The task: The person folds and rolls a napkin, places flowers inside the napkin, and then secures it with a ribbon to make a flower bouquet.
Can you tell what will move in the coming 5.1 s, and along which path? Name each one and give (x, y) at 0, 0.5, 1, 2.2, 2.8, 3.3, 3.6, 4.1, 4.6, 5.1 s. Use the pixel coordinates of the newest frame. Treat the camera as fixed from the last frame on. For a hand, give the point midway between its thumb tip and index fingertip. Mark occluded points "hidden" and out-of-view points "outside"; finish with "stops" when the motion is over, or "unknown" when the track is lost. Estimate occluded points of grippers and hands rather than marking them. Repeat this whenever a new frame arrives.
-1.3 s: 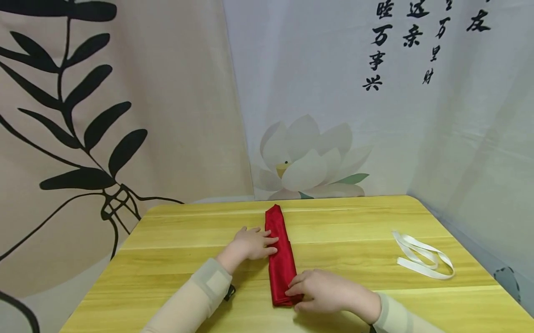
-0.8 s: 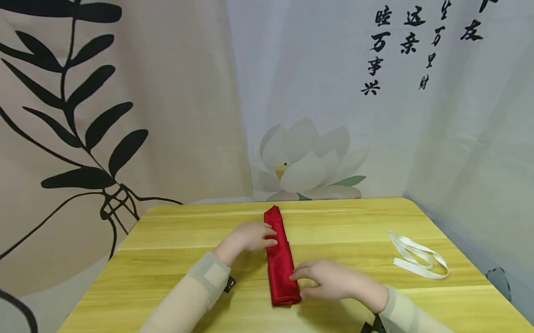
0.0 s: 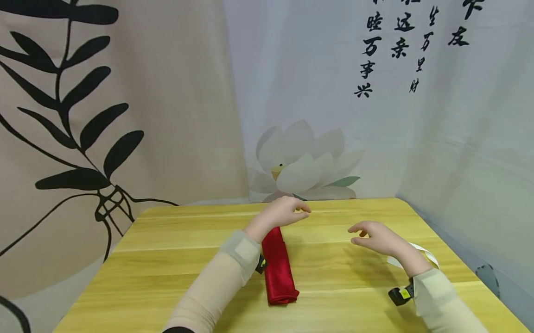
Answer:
white ribbon: (423, 253) (423, 253) (423, 253) (423, 253) (423, 253) (423, 253) (406, 248) (402, 241) (383, 238) (382, 236)
left hand: (304, 214) (309, 231) (282, 233) (283, 232) (314, 217) (347, 226) (358, 234) (358, 237) (351, 229) (344, 234)
right hand: (343, 237) (315, 265) (274, 292) (287, 281) (352, 232) (390, 233) (389, 240) (375, 236) (352, 236) (349, 236)

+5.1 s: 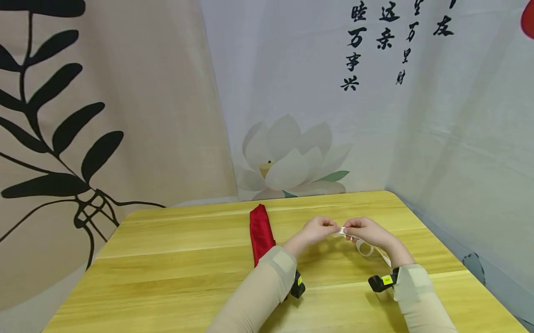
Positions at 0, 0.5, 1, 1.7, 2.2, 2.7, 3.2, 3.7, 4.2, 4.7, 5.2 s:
white ribbon: (361, 245) (341, 236) (311, 215) (282, 211) (265, 212) (258, 217) (253, 227) (254, 239) stops
left hand: (333, 230) (319, 223) (294, 217) (251, 213) (220, 216) (195, 223) (179, 234) (168, 248) (165, 254) (160, 254) (161, 250)
right hand: (338, 231) (330, 223) (317, 212) (312, 207) (311, 206) (316, 209) (320, 220) (328, 231) (333, 234) (341, 230) (339, 221)

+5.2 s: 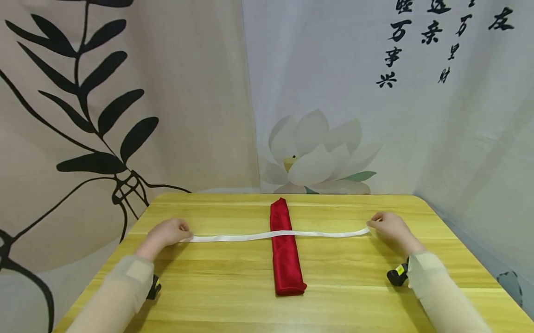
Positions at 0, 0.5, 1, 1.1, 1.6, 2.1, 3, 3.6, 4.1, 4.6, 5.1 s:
white ribbon: (279, 233) (277, 233) (276, 234) (276, 234) (275, 232) (275, 227) (275, 219) (275, 214) (273, 209) (272, 202) (273, 199)
left hand: (186, 234) (199, 236) (197, 241) (197, 241) (195, 237) (199, 225) (199, 220) (196, 215) (200, 211) (203, 206) (205, 204)
right hand: (364, 223) (330, 230) (333, 234) (333, 235) (337, 228) (337, 220) (339, 219) (337, 212) (333, 206) (332, 201) (331, 200)

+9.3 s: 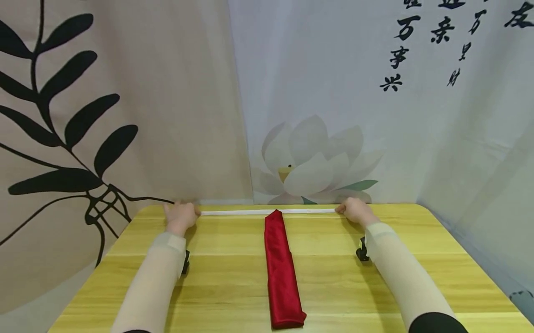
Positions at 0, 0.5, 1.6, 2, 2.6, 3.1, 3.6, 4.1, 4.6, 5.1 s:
white ribbon: (267, 212) (265, 216) (262, 221) (261, 226) (261, 231) (261, 236) (261, 241) (261, 247) (260, 251) (261, 253)
left hand: (195, 213) (188, 219) (174, 226) (172, 231) (169, 237) (168, 242) (164, 249) (164, 256) (163, 259) (163, 262)
right hand: (335, 210) (338, 215) (341, 219) (341, 222) (344, 227) (347, 231) (349, 237) (352, 242) (353, 246) (354, 247)

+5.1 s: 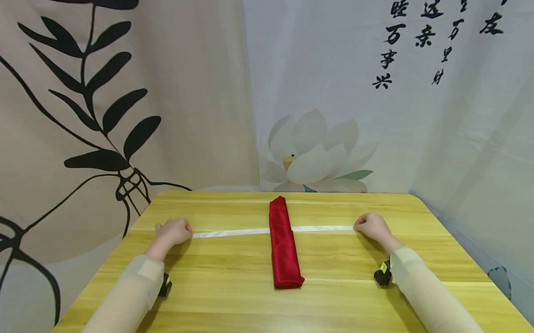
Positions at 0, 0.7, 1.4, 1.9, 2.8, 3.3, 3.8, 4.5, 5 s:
white ribbon: (267, 230) (267, 231) (267, 230) (268, 231) (270, 230) (273, 230) (274, 228) (280, 222) (284, 211)
left hand: (182, 236) (199, 218) (236, 204) (262, 216) (274, 214) (272, 211) (273, 211) (279, 216) (273, 215)
right hand: (349, 227) (346, 207) (315, 204) (300, 211) (288, 208) (283, 212) (273, 222) (280, 209) (290, 200)

